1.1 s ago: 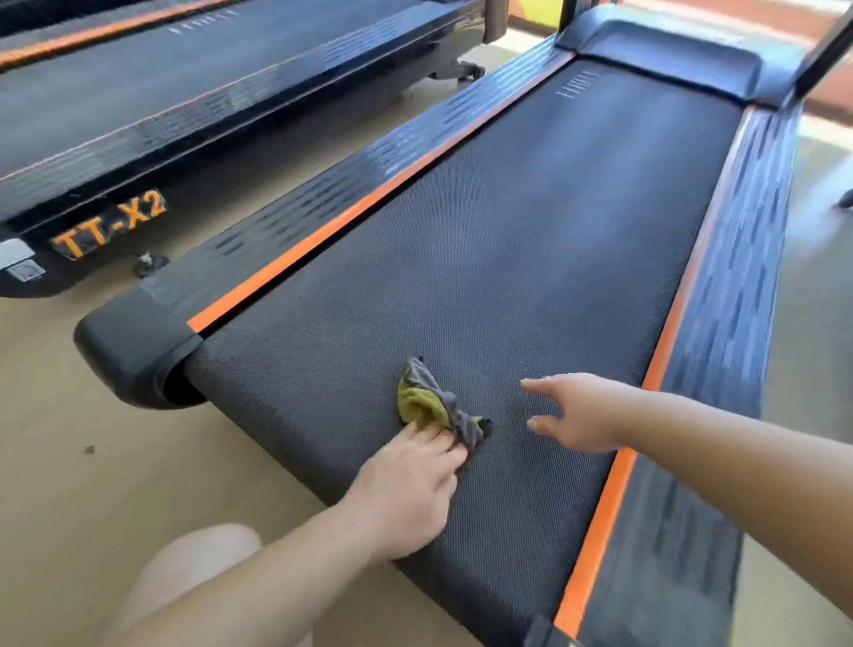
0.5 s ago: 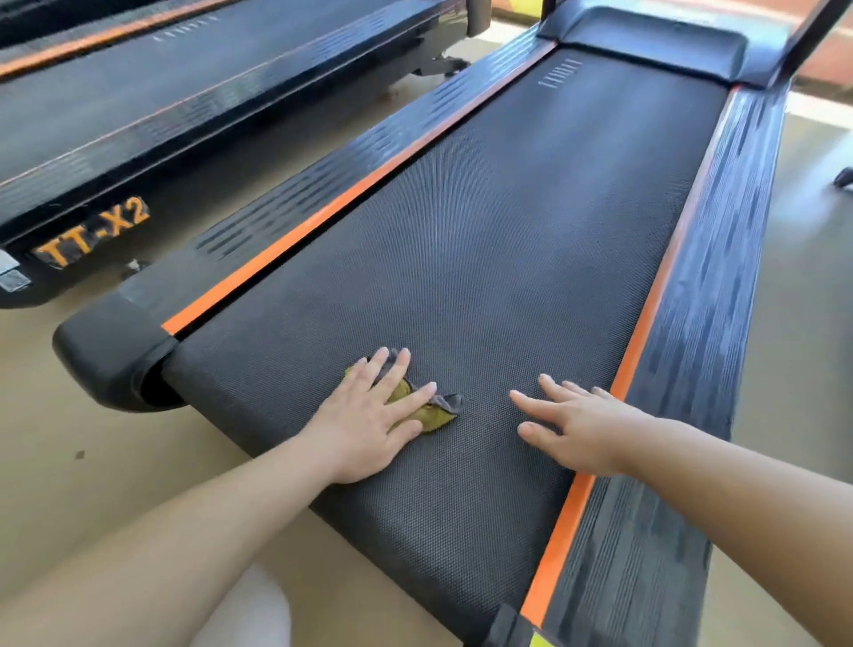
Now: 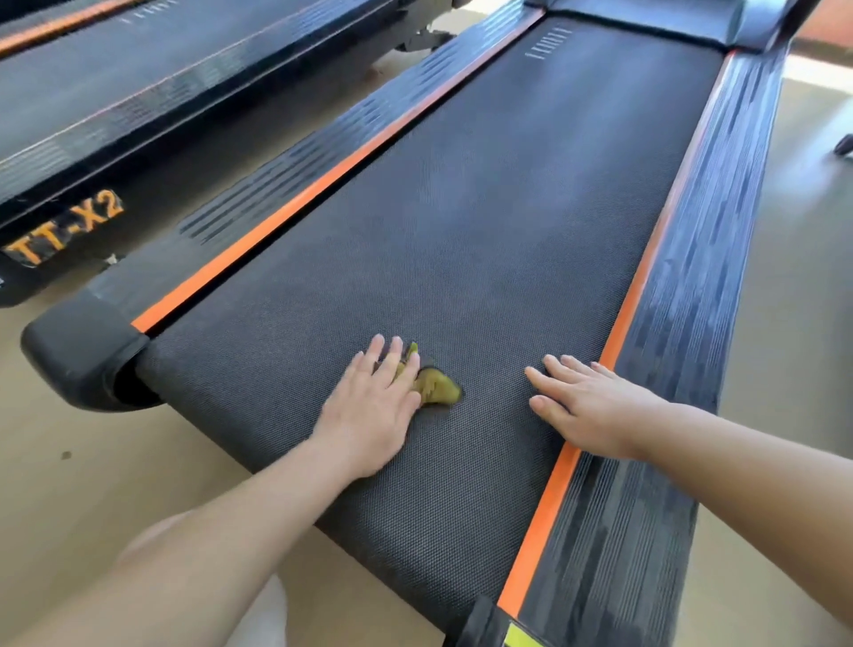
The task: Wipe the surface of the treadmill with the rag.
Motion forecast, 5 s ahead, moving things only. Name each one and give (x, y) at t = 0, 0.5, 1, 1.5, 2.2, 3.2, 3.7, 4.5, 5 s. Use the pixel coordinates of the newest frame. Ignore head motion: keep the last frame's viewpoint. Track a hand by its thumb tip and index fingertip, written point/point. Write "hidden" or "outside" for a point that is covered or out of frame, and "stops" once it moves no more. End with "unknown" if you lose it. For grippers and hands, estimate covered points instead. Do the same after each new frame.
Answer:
green and gray rag: (416, 380) (534, 474) (512, 411) (515, 496) (423, 516) (507, 335) (435, 505) (363, 435) (210, 319)
left hand: (422, 397)/(419, 352) (523, 491)/(528, 453) (495, 415)/(502, 379) (499, 526)/(509, 485) (406, 543)/(418, 492) (493, 330)/(499, 298) (409, 503)/(430, 472) (375, 460)/(384, 424) (210, 336)/(207, 311)
right hand: (534, 397)/(526, 366) (545, 397)/(538, 365) (572, 386)/(565, 350) (538, 387)/(533, 353) (430, 416)/(433, 379) (573, 355)/(570, 360) (490, 396)/(499, 397) (417, 413)/(419, 382) (326, 456)/(334, 372)

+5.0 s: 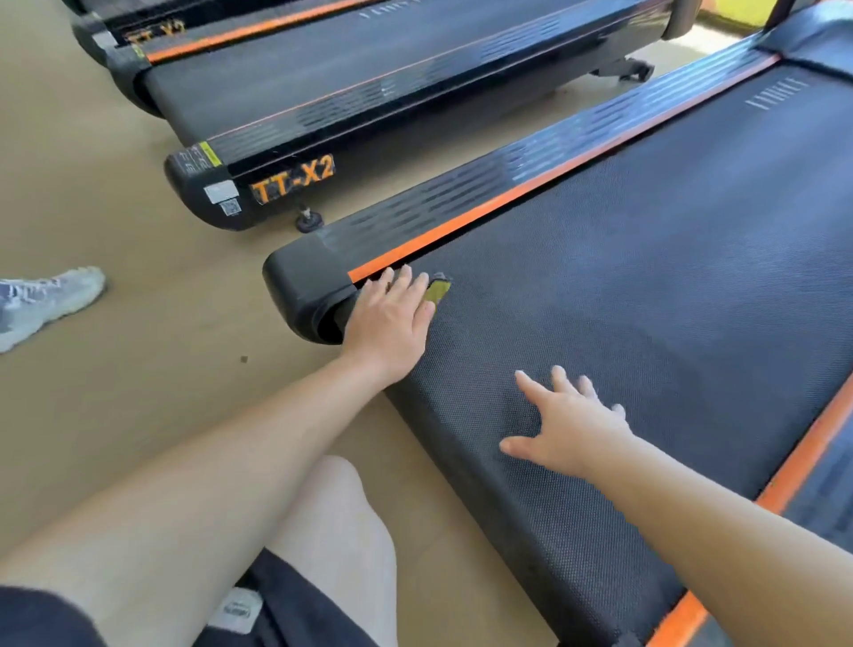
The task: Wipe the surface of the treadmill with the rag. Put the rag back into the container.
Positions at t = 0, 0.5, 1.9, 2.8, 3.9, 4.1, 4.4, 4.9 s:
green and gray rag: (424, 289) (393, 306) (565, 478) (586, 457) hidden hidden hidden hidden
left hand: (425, 304)/(419, 281) (403, 316)/(400, 310) (593, 530)/(600, 507) (581, 442)/(576, 429) unknown
right hand: (500, 441)/(516, 368) (495, 457)/(514, 389) (636, 459)/(627, 422) (621, 406)/(623, 435) unknown

